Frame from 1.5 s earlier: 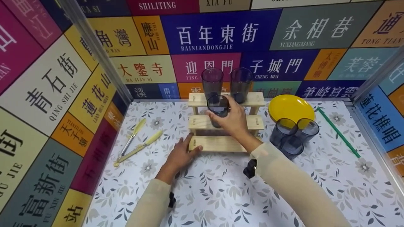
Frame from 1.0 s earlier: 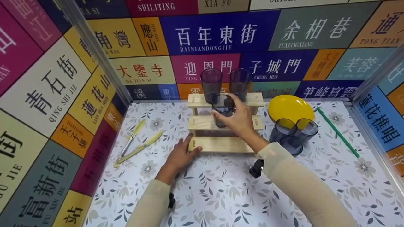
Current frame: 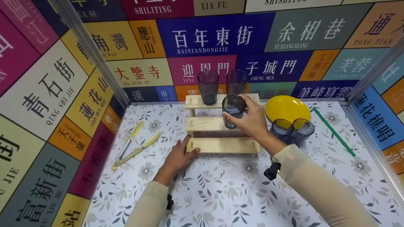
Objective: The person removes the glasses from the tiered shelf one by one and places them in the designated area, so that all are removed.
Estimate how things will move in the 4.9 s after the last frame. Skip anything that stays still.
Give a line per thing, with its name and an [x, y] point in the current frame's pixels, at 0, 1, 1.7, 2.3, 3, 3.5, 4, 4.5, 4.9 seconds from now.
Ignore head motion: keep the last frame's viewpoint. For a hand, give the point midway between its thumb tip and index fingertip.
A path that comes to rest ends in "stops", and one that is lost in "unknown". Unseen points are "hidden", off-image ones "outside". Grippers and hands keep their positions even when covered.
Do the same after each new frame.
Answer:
dark translucent glass: [233, 111] [262, 110] [279, 114] [295, 120] [313, 128] [320, 132] [317, 140] [313, 149] [310, 151]
right hand: [233, 104] [263, 102] [279, 105] [296, 112] [315, 120] [323, 122] [319, 132] [315, 141] [312, 143]

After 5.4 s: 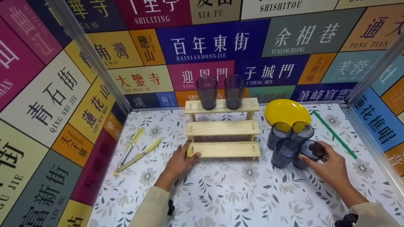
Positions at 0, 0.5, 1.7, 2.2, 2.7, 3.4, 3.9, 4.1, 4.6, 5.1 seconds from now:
right hand: [311, 145] [310, 145] [311, 143] [318, 136] [312, 121] [283, 108] [264, 98] [258, 94] [245, 86] [237, 81]

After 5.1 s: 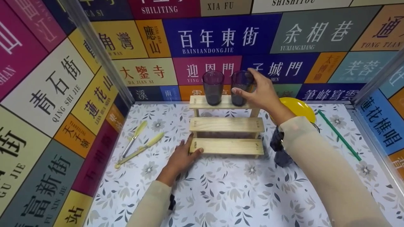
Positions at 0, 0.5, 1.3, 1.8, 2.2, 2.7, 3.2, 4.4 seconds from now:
dark translucent glass: [241, 88] [241, 88] [241, 88] [241, 88] [243, 89] [247, 89] [251, 90] [266, 98]
right hand: [245, 77] [242, 75] [242, 77] [242, 78] [243, 79] [247, 78] [250, 79] [266, 88]

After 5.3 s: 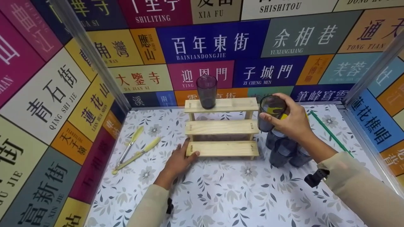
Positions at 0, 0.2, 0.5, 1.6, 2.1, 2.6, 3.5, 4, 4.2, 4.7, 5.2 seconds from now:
dark translucent glass: [270, 113] [272, 115] [277, 119] [284, 134] [288, 141] [290, 148] [291, 160] [292, 166] [294, 166] [295, 172] [290, 175]
right hand: [270, 103] [272, 106] [277, 110] [284, 126] [286, 133] [287, 140] [289, 153] [291, 158] [293, 159] [294, 164] [290, 167]

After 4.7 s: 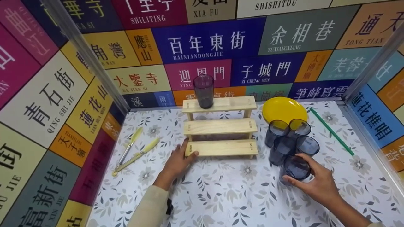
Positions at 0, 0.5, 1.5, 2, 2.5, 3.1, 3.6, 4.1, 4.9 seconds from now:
dark translucent glass: [294, 170] [289, 174] [287, 172] [288, 173] [278, 175] stops
right hand: [293, 162] [289, 166] [290, 162] [290, 163] [293, 157] [293, 141] [277, 122] [262, 108] [228, 99]

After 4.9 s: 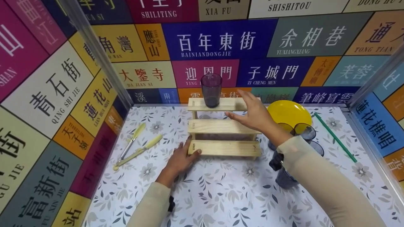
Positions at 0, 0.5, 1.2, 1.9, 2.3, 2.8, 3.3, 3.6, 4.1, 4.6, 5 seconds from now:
dark translucent glass: [211, 90] [211, 90] [212, 90] [212, 90] [212, 89] [212, 91] [217, 90] [221, 91] [227, 93] [237, 95] [246, 99]
right hand: [235, 99] [222, 89] [214, 82] [213, 79] [211, 80] [211, 81] [216, 79] [219, 80] [226, 82] [235, 85] [245, 89]

